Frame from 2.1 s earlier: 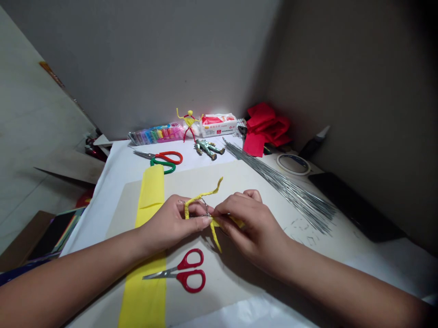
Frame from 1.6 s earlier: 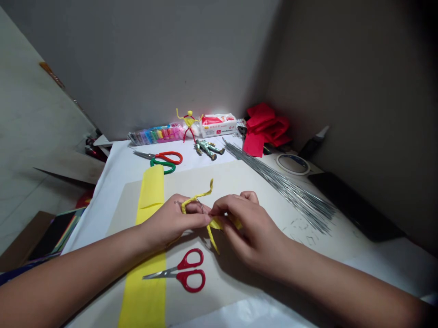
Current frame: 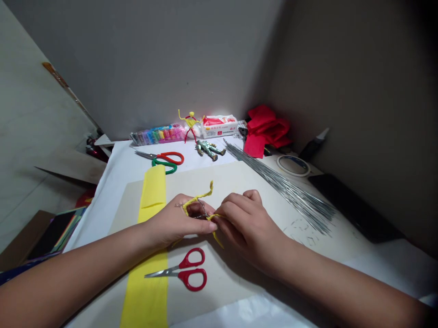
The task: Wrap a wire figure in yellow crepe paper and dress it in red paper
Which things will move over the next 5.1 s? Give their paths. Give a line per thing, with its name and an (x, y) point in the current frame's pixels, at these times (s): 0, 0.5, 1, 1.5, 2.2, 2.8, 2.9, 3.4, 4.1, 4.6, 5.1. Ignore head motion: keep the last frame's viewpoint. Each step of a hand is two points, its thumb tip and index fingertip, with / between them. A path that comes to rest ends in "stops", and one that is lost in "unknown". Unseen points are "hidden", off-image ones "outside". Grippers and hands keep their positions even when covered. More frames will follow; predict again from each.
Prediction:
yellow-wrapped wire figure: (200, 210) (200, 211) (196, 208) (194, 207) (194, 207) (193, 204) (192, 203) (194, 205) (198, 209) (200, 210) (202, 214)
narrow yellow crepe paper strip: (215, 216) (215, 213) (225, 211) (225, 209) (222, 203) (222, 195) (223, 194) (224, 195) (211, 211) (212, 213) (222, 222)
left hand: (217, 229)/(217, 223) (217, 219)/(215, 223) (214, 217)/(211, 225) (207, 214)/(213, 220) (209, 215)/(214, 222) (206, 210)/(209, 215) (206, 208)/(208, 214) (207, 212)/(203, 219) (213, 222)/(208, 225) (217, 219)/(218, 202) (220, 229)/(221, 222)
right hand: (220, 216)/(221, 225) (222, 216)/(220, 226) (226, 215)/(218, 209) (242, 211)/(228, 213) (233, 192)/(251, 210) (238, 193)/(244, 208) (247, 184)/(249, 199) (224, 228)/(211, 222) (222, 223)/(214, 222) (222, 219)/(215, 223) (222, 226)/(221, 226)

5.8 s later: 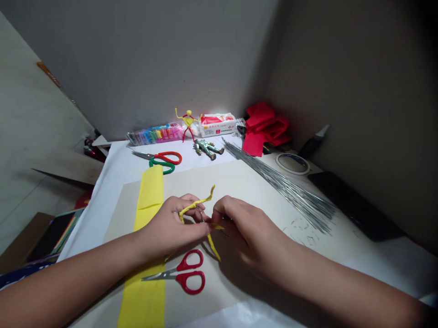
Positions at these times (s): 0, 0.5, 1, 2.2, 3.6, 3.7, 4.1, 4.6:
yellow-wrapped wire figure: (198, 215) (194, 213) (193, 215) (197, 214) (190, 210) stops
narrow yellow crepe paper strip: (218, 227) (215, 226) (208, 224) (213, 219) (219, 206) (219, 204) (222, 199) (222, 203)
left hand: (211, 226)/(212, 232) (203, 224)/(202, 225) (207, 231)/(206, 230) (214, 224)/(210, 229) (205, 216)/(198, 218) (204, 215)/(196, 216) (203, 213)/(195, 214) (199, 218)/(193, 217)
right hand: (227, 229)/(218, 227) (218, 234)/(204, 225) (219, 228)/(209, 225) (219, 220)/(212, 223) (227, 198)/(243, 213) (231, 190)/(247, 208) (229, 204)/(228, 207) (232, 208)/(235, 212)

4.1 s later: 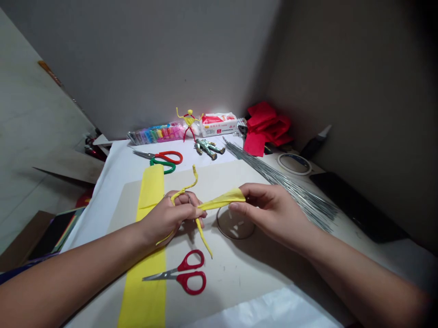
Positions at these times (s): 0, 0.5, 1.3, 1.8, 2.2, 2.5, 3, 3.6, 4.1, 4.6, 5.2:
yellow-wrapped wire figure: (189, 206) (188, 208) (190, 207) (193, 214) (198, 212) (198, 213) (202, 215) (200, 214) (195, 212) (197, 212) (199, 215)
narrow yellow crepe paper strip: (224, 200) (223, 203) (223, 198) (207, 218) (210, 216) (208, 218) (228, 222) (228, 224) (214, 225) (212, 218) (213, 213)
left hand: (204, 213)/(196, 214) (200, 218)/(194, 216) (202, 211)/(196, 211) (207, 223)/(202, 224) (216, 229)/(222, 208) (216, 229)/(222, 206) (219, 233)/(217, 217) (213, 227)/(211, 225) (205, 226)/(206, 224) (214, 223)/(210, 219) (215, 225)/(212, 228)
right hand: (230, 205)/(230, 207) (233, 208)/(237, 213) (222, 245)/(205, 235) (221, 237)/(209, 231) (223, 231)/(216, 229) (221, 223)/(217, 229) (225, 221)/(225, 228) (226, 223)/(226, 228) (220, 223)/(210, 226) (228, 221)/(219, 226) (223, 221)/(217, 226)

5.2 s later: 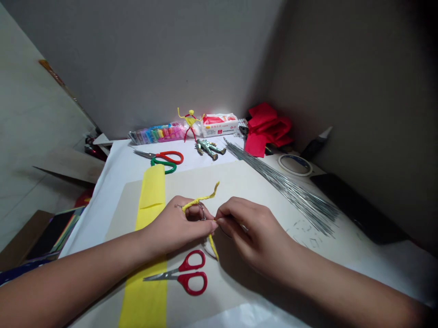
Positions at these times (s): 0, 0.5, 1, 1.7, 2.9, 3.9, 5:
yellow-wrapped wire figure: (201, 215) (192, 207) (193, 211) (188, 203) (192, 209) (189, 206) (195, 211)
narrow yellow crepe paper strip: (215, 213) (215, 209) (228, 213) (225, 196) (227, 208) (227, 198) (216, 218)
left hand: (217, 226)/(214, 229) (208, 213)/(201, 219) (212, 217)/(205, 223) (205, 205)/(196, 212) (209, 215)/(200, 224) (207, 209)/(198, 213) (212, 220)/(202, 226)
right hand: (225, 221)/(219, 227) (232, 214)/(219, 211) (229, 210)/(225, 218) (232, 209)/(229, 189) (232, 204)/(235, 211) (242, 217)/(232, 218) (236, 221)/(223, 221)

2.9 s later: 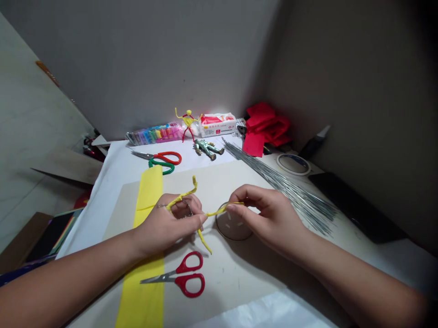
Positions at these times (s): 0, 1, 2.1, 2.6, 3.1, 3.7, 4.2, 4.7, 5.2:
yellow-wrapped wire figure: (189, 210) (186, 207) (192, 212) (193, 214) (189, 207) (193, 214) (198, 216) (196, 217) (192, 214)
narrow yellow crepe paper strip: (224, 209) (224, 199) (213, 219) (223, 219) (214, 204) (210, 219) (228, 220) (225, 224) (213, 221)
left hand: (206, 216)/(197, 225) (204, 210)/(195, 215) (209, 221)/(198, 228) (209, 219)/(200, 226) (205, 207)/(198, 213) (210, 221)/(202, 226) (214, 225)/(214, 217) (213, 227)/(206, 230) (207, 223)/(204, 223)
right hand: (229, 205)/(232, 212) (239, 219)/(228, 219) (233, 223)/(220, 223) (228, 233)/(217, 220) (229, 229)/(214, 223) (224, 224)/(213, 229) (228, 222)/(227, 221) (223, 224)/(224, 223) (232, 218)/(217, 215)

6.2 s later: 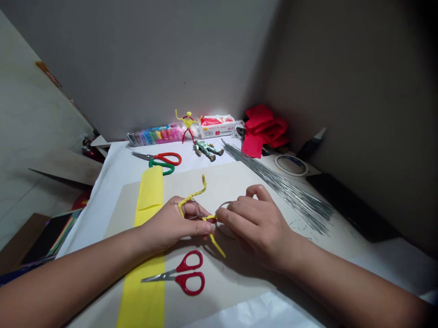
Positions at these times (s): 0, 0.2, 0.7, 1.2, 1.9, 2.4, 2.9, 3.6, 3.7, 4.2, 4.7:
yellow-wrapped wire figure: (196, 211) (196, 212) (196, 214) (198, 210) (199, 215) (200, 219) (201, 216) (203, 213) (202, 211) (203, 222) (203, 217)
narrow yellow crepe paper strip: (211, 217) (211, 219) (212, 218) (215, 215) (213, 222) (214, 227) (215, 225) (215, 221) (213, 219) (217, 232) (222, 222)
left hand: (215, 228)/(211, 224) (215, 229)/(211, 228) (218, 230)/(209, 236) (213, 217)/(212, 230) (208, 216)/(206, 244) (208, 221)/(206, 241) (212, 217)/(209, 240) (214, 214)/(211, 239) (214, 213)/(209, 236) (212, 225)/(209, 248) (211, 217)/(211, 245)
right hand: (223, 223)/(220, 220) (225, 220)/(219, 222) (229, 220)/(222, 225) (229, 217)/(220, 222) (229, 221)/(221, 226) (221, 226)/(221, 236) (224, 225)/(220, 227) (223, 222)/(218, 227) (224, 222)/(216, 225) (221, 228)/(218, 240) (231, 223)/(219, 226)

